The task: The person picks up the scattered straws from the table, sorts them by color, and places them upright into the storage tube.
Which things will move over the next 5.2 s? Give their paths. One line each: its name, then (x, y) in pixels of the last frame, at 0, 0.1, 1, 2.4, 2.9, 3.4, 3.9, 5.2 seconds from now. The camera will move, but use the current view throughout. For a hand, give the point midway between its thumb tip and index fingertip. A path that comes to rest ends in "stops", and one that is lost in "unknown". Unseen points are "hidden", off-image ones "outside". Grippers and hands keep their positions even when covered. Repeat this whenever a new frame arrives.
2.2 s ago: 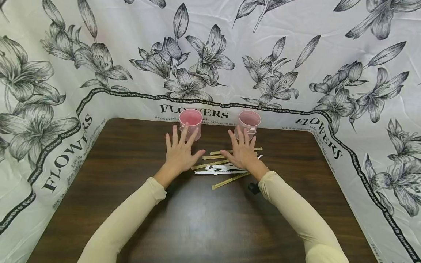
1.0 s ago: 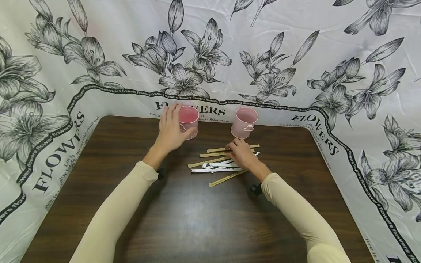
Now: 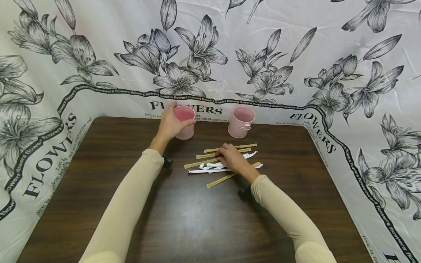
brown paper-wrapped straw: (210, 161) (210, 162) (215, 140) (209, 102) (195, 114) (194, 118) stops
right hand: (212, 158) (212, 158) (215, 144) (195, 106) (192, 111) (201, 123) (212, 143) (212, 149)

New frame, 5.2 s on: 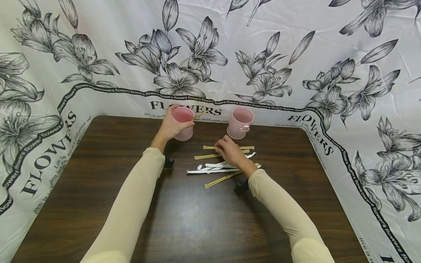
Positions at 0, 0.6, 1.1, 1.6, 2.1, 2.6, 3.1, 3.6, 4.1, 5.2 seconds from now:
brown paper-wrapped straw: (228, 148) (222, 125) (217, 115) (200, 113) (196, 114) stops
brown paper-wrapped straw: (222, 155) (222, 155) (222, 155) (222, 155) (222, 155) (222, 155) (222, 155) (221, 155) (221, 157) (224, 122)
right hand: (211, 149) (216, 121) (216, 114) (200, 110) (195, 112) (203, 126) (207, 147) (208, 156) (209, 157) (222, 120)

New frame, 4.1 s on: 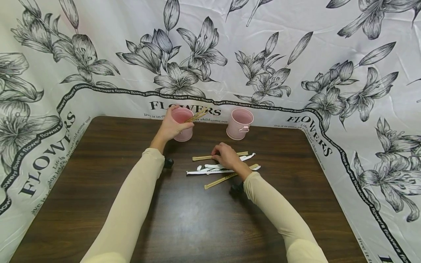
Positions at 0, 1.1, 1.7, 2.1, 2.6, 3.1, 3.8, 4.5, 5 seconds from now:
brown paper-wrapped straw: (220, 156) (223, 121) (212, 116) (202, 115) (198, 116) stops
brown paper-wrapped straw: (231, 177) (231, 177) (231, 177) (231, 177) (231, 177) (231, 177) (232, 177) (231, 177) (228, 168)
right hand: (208, 157) (222, 120) (207, 115) (196, 115) (198, 122) (204, 156) (213, 181) (211, 183) (208, 166)

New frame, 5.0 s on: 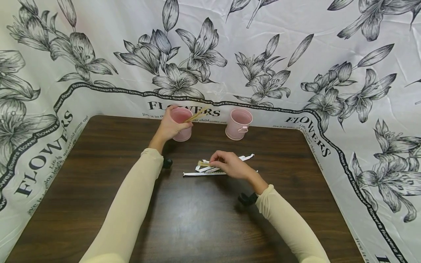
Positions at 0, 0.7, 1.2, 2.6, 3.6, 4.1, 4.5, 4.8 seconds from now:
brown paper-wrapped straw: (226, 167) (222, 127) (207, 113) (186, 104) (186, 104) hidden hidden hidden
left hand: (179, 114) (179, 114) (180, 114) (179, 114) (175, 133) (197, 144) (228, 127) (233, 117)
right hand: (206, 165) (224, 121) (213, 111) (205, 131) (210, 162) (209, 162) (210, 164) (211, 167)

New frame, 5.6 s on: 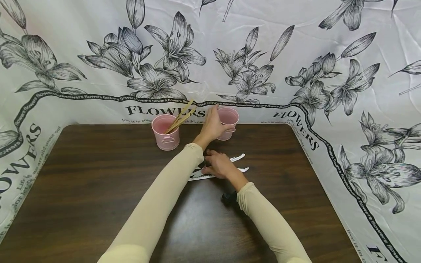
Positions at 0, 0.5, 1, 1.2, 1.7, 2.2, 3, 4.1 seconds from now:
pink metal bucket: (226, 123) (220, 127) (217, 129) (213, 129) stops
white paper-wrapped straw: (222, 170) (222, 170) (221, 170) (220, 169) (224, 166) (238, 142) (229, 119) (226, 123)
left hand: (222, 114) (218, 116) (218, 120) (214, 120) stops
right hand: (198, 167) (198, 172) (198, 172) (199, 172) (205, 170) (229, 135) (229, 115) (205, 158)

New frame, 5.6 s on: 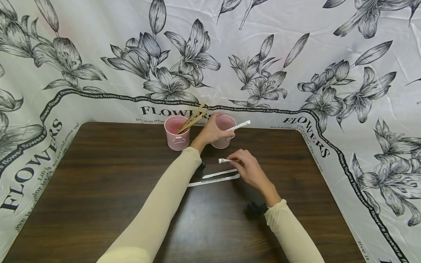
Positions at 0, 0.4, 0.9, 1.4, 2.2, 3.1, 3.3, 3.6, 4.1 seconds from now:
white paper-wrapped straw: (237, 162) (257, 137) (245, 128) (237, 128) stops
white paper-wrapped straw: (229, 171) (229, 171) (229, 171) (229, 171) (229, 171) (232, 171) (237, 169) (248, 160) (269, 132)
right hand: (225, 162) (252, 136) (244, 127) (234, 125) (217, 167) (213, 175) (218, 171) (234, 155) (270, 127)

